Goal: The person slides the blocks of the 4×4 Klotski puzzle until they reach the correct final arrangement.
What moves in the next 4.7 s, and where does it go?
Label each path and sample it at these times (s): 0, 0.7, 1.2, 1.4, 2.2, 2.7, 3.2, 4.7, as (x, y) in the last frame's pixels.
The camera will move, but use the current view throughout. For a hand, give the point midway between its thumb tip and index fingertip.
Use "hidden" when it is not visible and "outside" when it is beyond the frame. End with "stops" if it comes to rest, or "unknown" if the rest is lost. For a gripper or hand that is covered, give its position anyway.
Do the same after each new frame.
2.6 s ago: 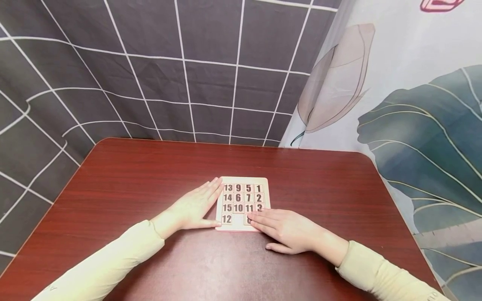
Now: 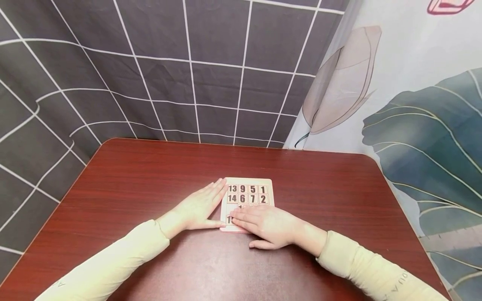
number 14 tile: (232, 198) (232, 205) (231, 209) stops
number 9 tile: (242, 189) (242, 189) (242, 189) (242, 189) (242, 189) (242, 189) (242, 189) (232, 188)

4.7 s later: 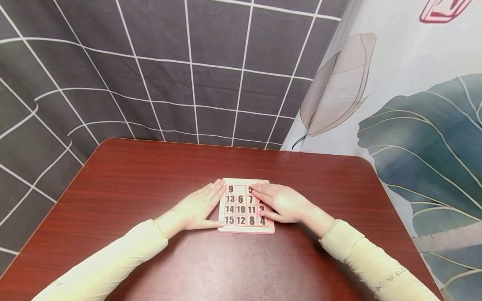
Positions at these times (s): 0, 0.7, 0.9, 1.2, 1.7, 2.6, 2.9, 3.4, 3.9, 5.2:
number 2 tile: (261, 199) (261, 199) (261, 199) (261, 199) (261, 199) (262, 200) (261, 193) stops
number 3 tile: (261, 210) (261, 210) (261, 210) (261, 210) (261, 210) (261, 210) (261, 210) (261, 210) (262, 208) (261, 199)
right hand: (258, 204) (250, 204) (258, 205) (270, 205) (265, 205) (267, 214) (267, 208) (267, 208) (270, 225) (274, 239)

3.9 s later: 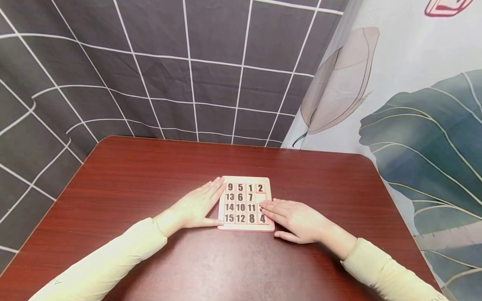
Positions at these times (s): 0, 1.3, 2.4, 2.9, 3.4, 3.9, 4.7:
number 12 tile: (240, 218) (240, 218) (240, 218) (240, 218) (240, 218) (241, 219) (251, 219)
number 4 tile: (262, 219) (262, 218) (262, 208) stops
number 8 tile: (252, 218) (252, 218) (252, 218) (263, 219) hidden hidden hidden
right hand: (270, 223) (273, 237) (262, 234) (272, 235) (261, 236) (250, 237) (254, 237)

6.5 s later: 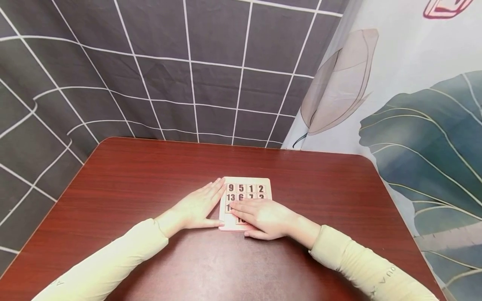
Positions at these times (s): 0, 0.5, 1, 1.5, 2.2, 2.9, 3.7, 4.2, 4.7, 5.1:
number 14 tile: (230, 208) (230, 219) stops
number 13 tile: (230, 197) (230, 197) (230, 199) (230, 207) stops
number 5 tile: (241, 188) (241, 188) (241, 188) (241, 188) (241, 188) (241, 188) (240, 187) (231, 187) stops
right hand: (240, 224) (241, 236) (237, 217) (237, 221) (238, 205) (238, 213) (246, 200) (238, 200) (258, 201) (252, 201)

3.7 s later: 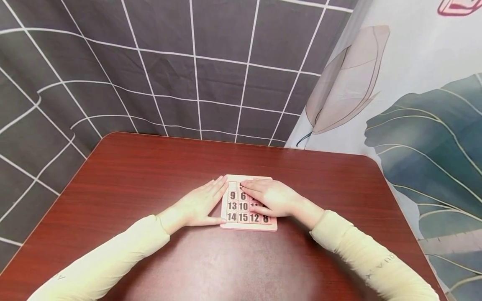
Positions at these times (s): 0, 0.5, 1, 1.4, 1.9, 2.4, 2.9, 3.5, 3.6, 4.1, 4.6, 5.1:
number 1 tile: hidden hidden (253, 187) (245, 186) stops
number 2 tile: hidden hidden hidden hidden (263, 187) (259, 187) (253, 187) stops
number 3 tile: (264, 197) (264, 197) (264, 197) (264, 197) (264, 197) (264, 197) (264, 197) (264, 197) (264, 197) (263, 192) (264, 188) (263, 187)
right hand: (248, 199) (241, 198) (260, 200) (254, 200) (265, 198) (271, 200) (267, 203) (270, 205) (270, 206) (270, 206) (269, 201) (272, 222)

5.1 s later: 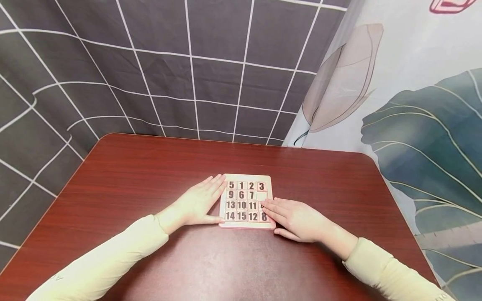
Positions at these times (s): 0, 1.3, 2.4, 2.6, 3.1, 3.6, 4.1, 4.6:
number 12 tile: (253, 217) (253, 217) (253, 217) (259, 216) (263, 216) hidden hidden hidden
number 15 tile: (241, 216) (241, 216) (241, 216) (241, 216) (241, 216) (242, 216) (247, 216) (252, 215)
number 4 tile: (263, 206) (261, 195) stops
number 8 tile: (264, 217) (263, 208) stops
right hand: (270, 220) (275, 226) (262, 230) (266, 230) (265, 229) (254, 232) (251, 231) (258, 230)

